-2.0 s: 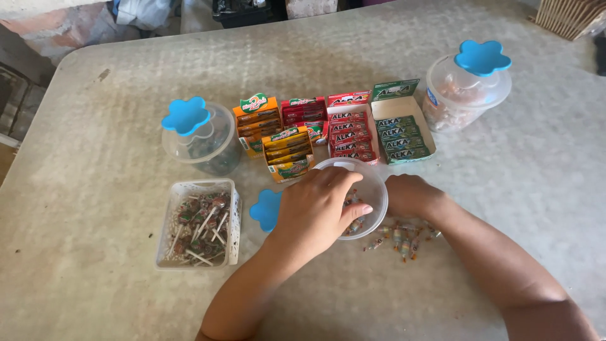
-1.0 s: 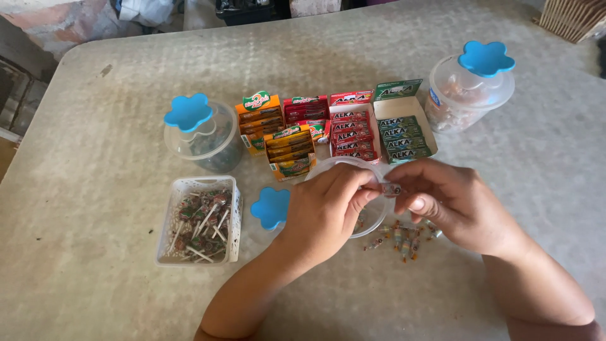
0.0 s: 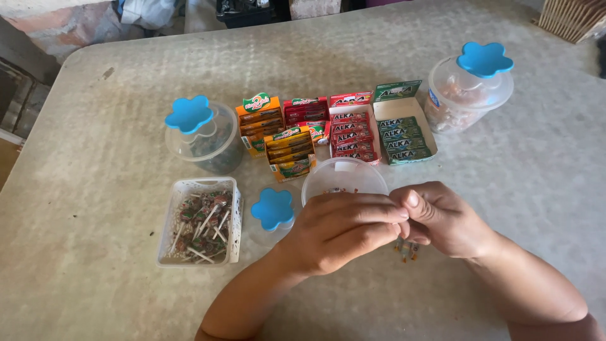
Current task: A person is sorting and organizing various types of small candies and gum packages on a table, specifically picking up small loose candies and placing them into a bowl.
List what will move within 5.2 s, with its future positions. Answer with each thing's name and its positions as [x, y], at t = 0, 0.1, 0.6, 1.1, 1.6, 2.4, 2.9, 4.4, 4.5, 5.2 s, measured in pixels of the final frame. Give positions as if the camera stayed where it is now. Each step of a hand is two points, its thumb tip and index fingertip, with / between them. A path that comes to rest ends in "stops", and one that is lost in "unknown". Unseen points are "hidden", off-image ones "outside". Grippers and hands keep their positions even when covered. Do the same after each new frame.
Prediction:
small twist-wrapped pastel candy roll: [401, 214] [394, 210] [369, 200] hidden hidden hidden hidden hidden hidden hidden
small twist-wrapped pastel candy roll: [375, 243] [375, 243] [375, 243] [375, 243] [378, 224] [385, 179] [399, 198] hidden hidden hidden
small twist-wrapped pastel candy roll: [405, 251] [405, 251] [405, 251] [405, 251] [405, 251] [405, 251] [405, 251] [405, 251] [405, 251] [400, 198]
left hand: [394, 237]/[395, 226] [386, 228]/[389, 215] [369, 194]/[365, 181] [367, 202]/[355, 173] [370, 209]/[353, 181] [371, 189]/[365, 178] [379, 204]/[377, 206] [372, 192]/[359, 171] [368, 191]/[360, 170] [365, 194]/[354, 176]
right hand: [414, 195]/[397, 225] [409, 194]/[392, 222] [385, 211]/[384, 201] [406, 240]/[401, 206] [387, 224]/[386, 213] [395, 193]/[406, 163] [405, 189]/[401, 176] [410, 205]/[406, 185] [426, 251]/[407, 222] [405, 232]/[400, 223]

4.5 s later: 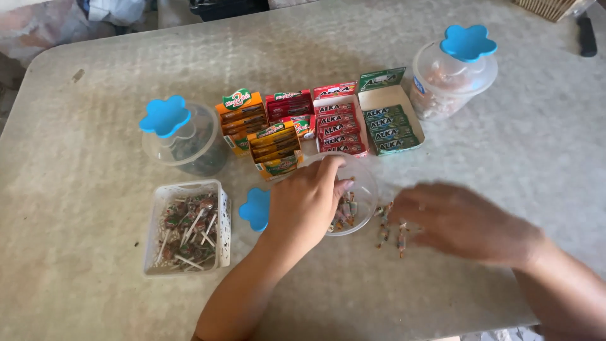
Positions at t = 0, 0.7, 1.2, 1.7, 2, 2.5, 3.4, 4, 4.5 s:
small twist-wrapped pastel candy roll: [401, 241] [385, 189] [374, 154] [358, 164] [363, 183] [376, 189] [348, 182] hidden hidden
small twist-wrapped pastel candy roll: hidden hidden [387, 170] hidden hidden hidden hidden [363, 190] [367, 192]
left hand: [350, 185]/[340, 164] [347, 188]/[335, 170] [373, 192]/[355, 154] [348, 176]/[338, 161] [357, 191]/[348, 175] [361, 206]/[368, 189] [347, 177]/[322, 191] [361, 194]/[357, 169] [361, 192]/[343, 182]
right hand: [412, 241]/[391, 213] [391, 224]/[386, 214] [396, 146]/[390, 141] [410, 150]/[402, 144] [372, 195]/[375, 182] [376, 186]/[383, 183] [357, 196]/[360, 177] [362, 202]/[373, 140] [357, 203]/[374, 160]

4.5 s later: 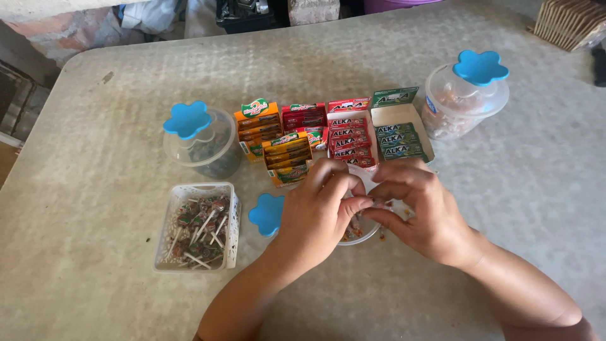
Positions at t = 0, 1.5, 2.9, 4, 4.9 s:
small twist-wrapped pastel candy roll: hidden hidden hidden [371, 197] [386, 213]
left hand: [372, 204]/[356, 193] [360, 197]/[363, 211] [365, 212]/[348, 189] [371, 209]/[362, 191] [374, 227]/[364, 226]
right hand: [367, 214]/[388, 173] [373, 215]/[380, 211] [378, 235]/[363, 212] [382, 199]/[380, 186] [392, 188]/[384, 218]

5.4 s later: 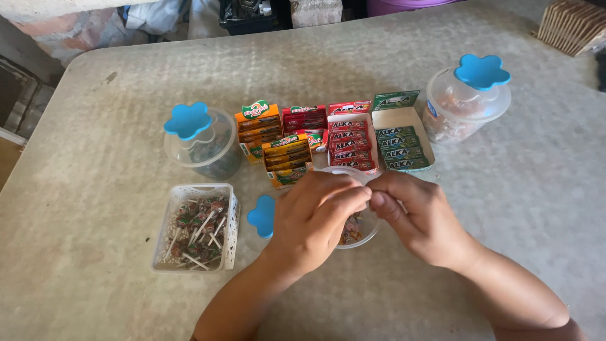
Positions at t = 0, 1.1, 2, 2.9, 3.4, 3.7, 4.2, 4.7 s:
small twist-wrapped pastel candy roll: hidden hidden [381, 202] [371, 217] [368, 225] [368, 228] [375, 223] [387, 211]
left hand: [359, 200]/[363, 188] [366, 207]/[353, 188] [373, 206]/[364, 197] [358, 212]/[350, 200] [360, 208]/[363, 207] [362, 208]/[373, 209] [366, 223]/[369, 214] [379, 231]/[369, 233]
right hand: [377, 200]/[373, 197] [396, 223]/[392, 209] [383, 220]/[385, 190] [377, 236]/[381, 222] [375, 251]/[377, 240] [372, 253]/[379, 252] [378, 245]/[378, 232] [391, 213]/[393, 198]

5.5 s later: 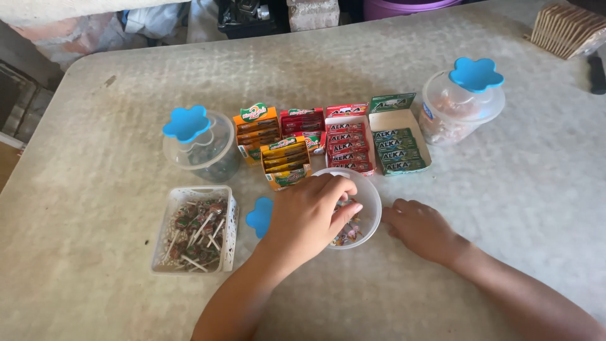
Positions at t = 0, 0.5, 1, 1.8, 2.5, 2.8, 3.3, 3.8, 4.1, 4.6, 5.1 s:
small twist-wrapped pastel candy roll: hidden [410, 201] [375, 203] [384, 231] [373, 219] [355, 218] [364, 209] [370, 213] [368, 203] [348, 203] hidden
left hand: [361, 208]/[348, 195] [368, 213]/[351, 195] [367, 213]/[358, 204] [375, 231]/[374, 233] [370, 232]/[364, 222] [350, 204]/[354, 188] [365, 216]/[352, 197] [361, 213]/[361, 187] [354, 210]/[363, 204] [350, 210]/[346, 197] [350, 216]/[340, 198]
right hand: [394, 232]/[382, 214] [407, 205]/[398, 188] [392, 203]/[397, 201] [393, 212]/[385, 205] [386, 221]/[387, 208] [375, 225]/[370, 219] [386, 212]/[388, 175] [384, 214]/[387, 200] [381, 210]/[378, 176] [396, 239]/[378, 190] [394, 250]/[379, 224]

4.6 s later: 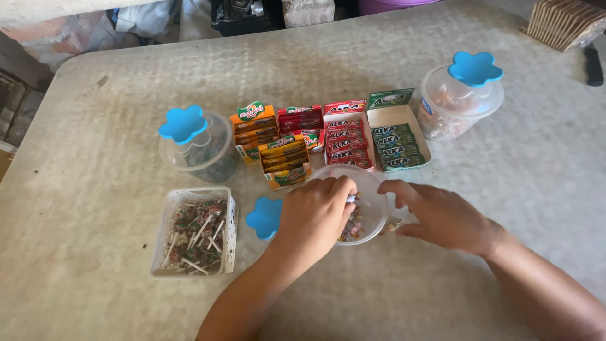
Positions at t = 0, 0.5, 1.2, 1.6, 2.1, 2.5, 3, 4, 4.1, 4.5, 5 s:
small twist-wrapped pastel candy roll: [391, 226] [390, 228] [365, 191] [367, 195] [379, 207] [390, 212] [366, 203] hidden hidden hidden hidden
small twist-wrapped pastel candy roll: hidden hidden hidden hidden hidden hidden hidden hidden [427, 231] [416, 216] [366, 192]
left hand: [353, 206]/[348, 193] [353, 212]/[342, 194] [380, 211]/[363, 179] [361, 200]/[356, 183] [361, 214]/[357, 216] [374, 216]/[384, 209] [356, 196]/[352, 190] [369, 213]/[350, 194] [367, 214]/[348, 195] [370, 217]/[350, 196] [373, 206]/[358, 180]
right hand: [399, 235]/[380, 186] [396, 245]/[381, 220] [381, 193]/[379, 176] [381, 199]/[389, 179] [390, 189]/[389, 204] [397, 200]/[398, 222] [374, 201]/[377, 195] [399, 211]/[390, 197] [410, 215]/[404, 196] [422, 218]/[419, 214] [380, 195]/[374, 176]

